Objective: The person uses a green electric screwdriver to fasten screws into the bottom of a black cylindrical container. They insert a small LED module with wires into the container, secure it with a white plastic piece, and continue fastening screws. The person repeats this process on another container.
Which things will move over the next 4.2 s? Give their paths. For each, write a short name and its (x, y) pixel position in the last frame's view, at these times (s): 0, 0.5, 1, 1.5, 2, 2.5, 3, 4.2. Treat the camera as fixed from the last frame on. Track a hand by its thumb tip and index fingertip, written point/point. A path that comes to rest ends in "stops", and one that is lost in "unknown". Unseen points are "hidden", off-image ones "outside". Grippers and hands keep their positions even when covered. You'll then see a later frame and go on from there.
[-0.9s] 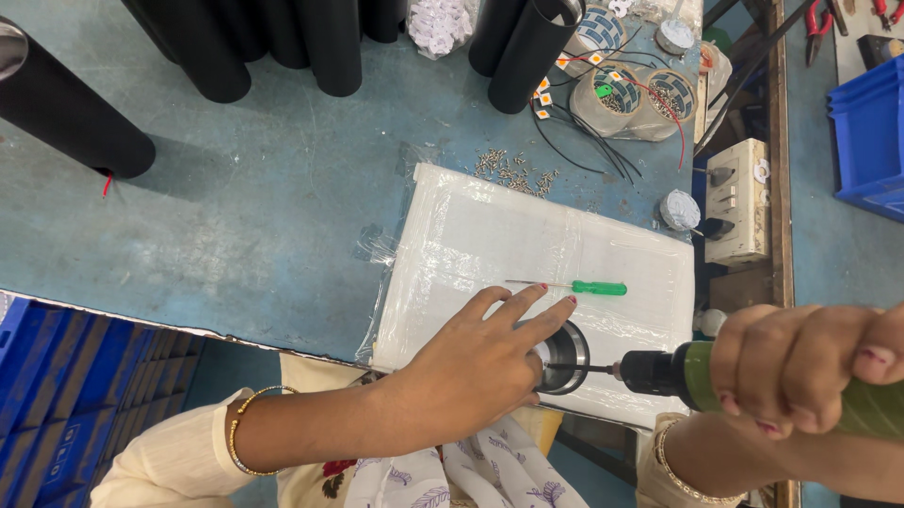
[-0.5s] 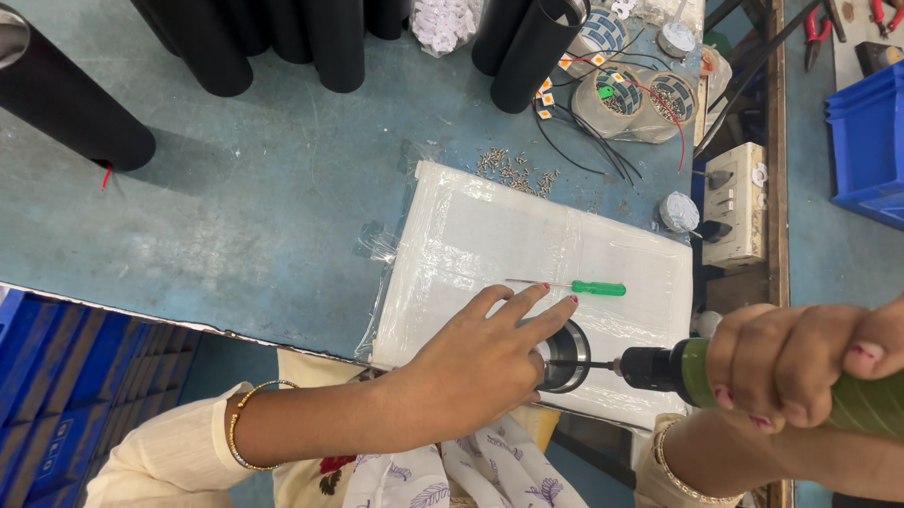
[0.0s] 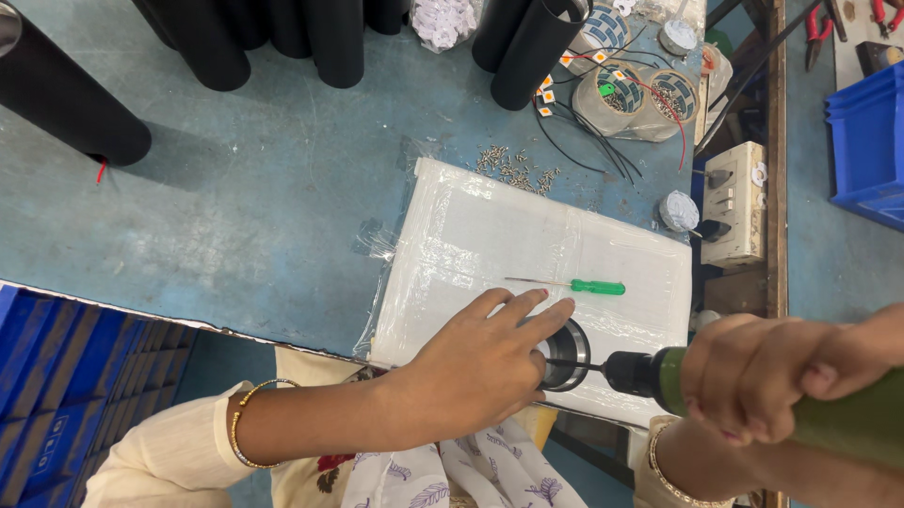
green electric screwdriver: (784, 395) (779, 379) (790, 394) (851, 378) (835, 338) (804, 327) (811, 356) hidden
black cylindrical container: (549, 356) (548, 354) (548, 361) (537, 356) (536, 359) (537, 362) (539, 371) outside
left hand: (529, 392)/(514, 365) (534, 410)/(520, 368) (539, 411)/(519, 368) (555, 418)/(551, 317) (555, 409)/(555, 313) (558, 412)/(559, 317) (555, 420)/(559, 321) outside
right hand: (893, 441)/(813, 379) outside/(798, 356) (827, 444)/(773, 374) (900, 369)/outside (765, 329)/(774, 306) (708, 308)/(734, 296) (678, 328)/(712, 316) (687, 311)/(691, 308)

